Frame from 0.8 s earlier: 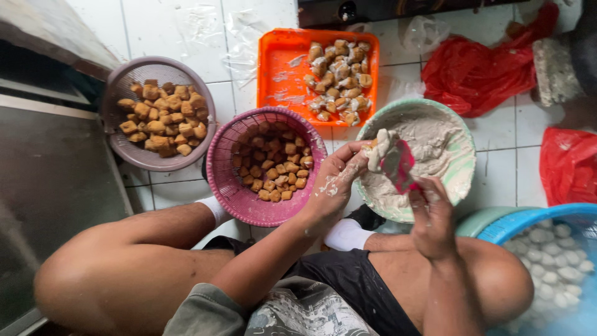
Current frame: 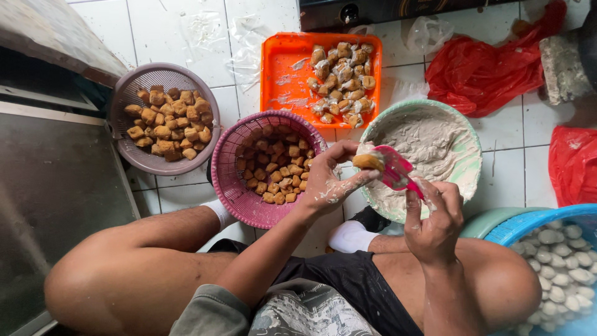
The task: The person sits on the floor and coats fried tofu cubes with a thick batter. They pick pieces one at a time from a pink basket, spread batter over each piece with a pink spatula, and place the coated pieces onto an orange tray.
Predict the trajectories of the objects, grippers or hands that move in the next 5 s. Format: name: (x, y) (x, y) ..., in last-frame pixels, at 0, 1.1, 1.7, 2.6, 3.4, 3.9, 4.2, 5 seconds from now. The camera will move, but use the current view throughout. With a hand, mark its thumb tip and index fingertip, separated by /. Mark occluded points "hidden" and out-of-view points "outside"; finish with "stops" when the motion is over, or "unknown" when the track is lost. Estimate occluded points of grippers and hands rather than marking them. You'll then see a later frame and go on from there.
pink spatula: (399, 173) (565, 143) (379, 155) (419, 169) (422, 187) (438, 161) (476, 115) (402, 70)
fried tofu cube: hidden hidden hidden hidden hidden (280, 134) (350, 121) (344, 133)
left hand: (373, 178)/(368, 153) (278, 142)/(282, 139) (285, 179)/(276, 164) (276, 175)/(269, 170) (275, 153)/(264, 142) (276, 130)/(278, 127) (343, 119)/(347, 111) (328, 125)/(339, 109)
right hand: (409, 190)/(415, 178) (541, 174)/(523, 169) (380, 168)/(379, 163) (418, 181)/(410, 181) (420, 194)/(416, 194) (431, 177)/(423, 182) (445, 150)/(444, 149) (364, 124)/(370, 121)

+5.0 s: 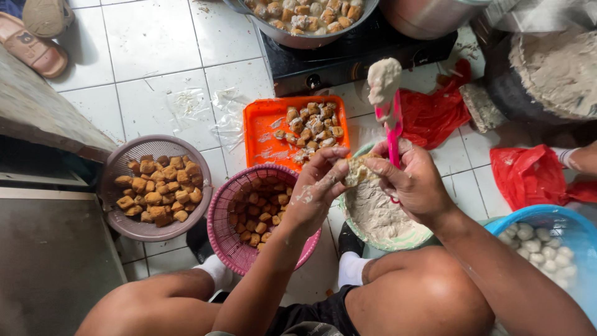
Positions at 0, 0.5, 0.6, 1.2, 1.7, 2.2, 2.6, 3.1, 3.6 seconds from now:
pink spatula: (391, 121) (392, 136) (392, 137) (385, 121) (353, 143) (354, 138) (332, 161) (389, 121) (399, 190)
fried tofu cube: (354, 171) (345, 154) (342, 155) (351, 166) (323, 143) (302, 135) (298, 151) (296, 163) hidden
left hand: (342, 167)/(346, 154) (330, 151)/(339, 150) (324, 146)/(329, 152) (349, 167)/(349, 160) (324, 155)/(311, 121) (308, 148)/(282, 112) (310, 156)/(283, 124) (301, 160)/(291, 153) (281, 174)/(268, 166)
right hand: (370, 162)/(373, 159) (377, 171)/(382, 165) (371, 179)/(379, 168) (369, 167)/(371, 162) (371, 161)/(364, 153) (380, 150)/(380, 132) (364, 174)/(361, 157) (405, 144)/(382, 151) (405, 212)/(400, 200)

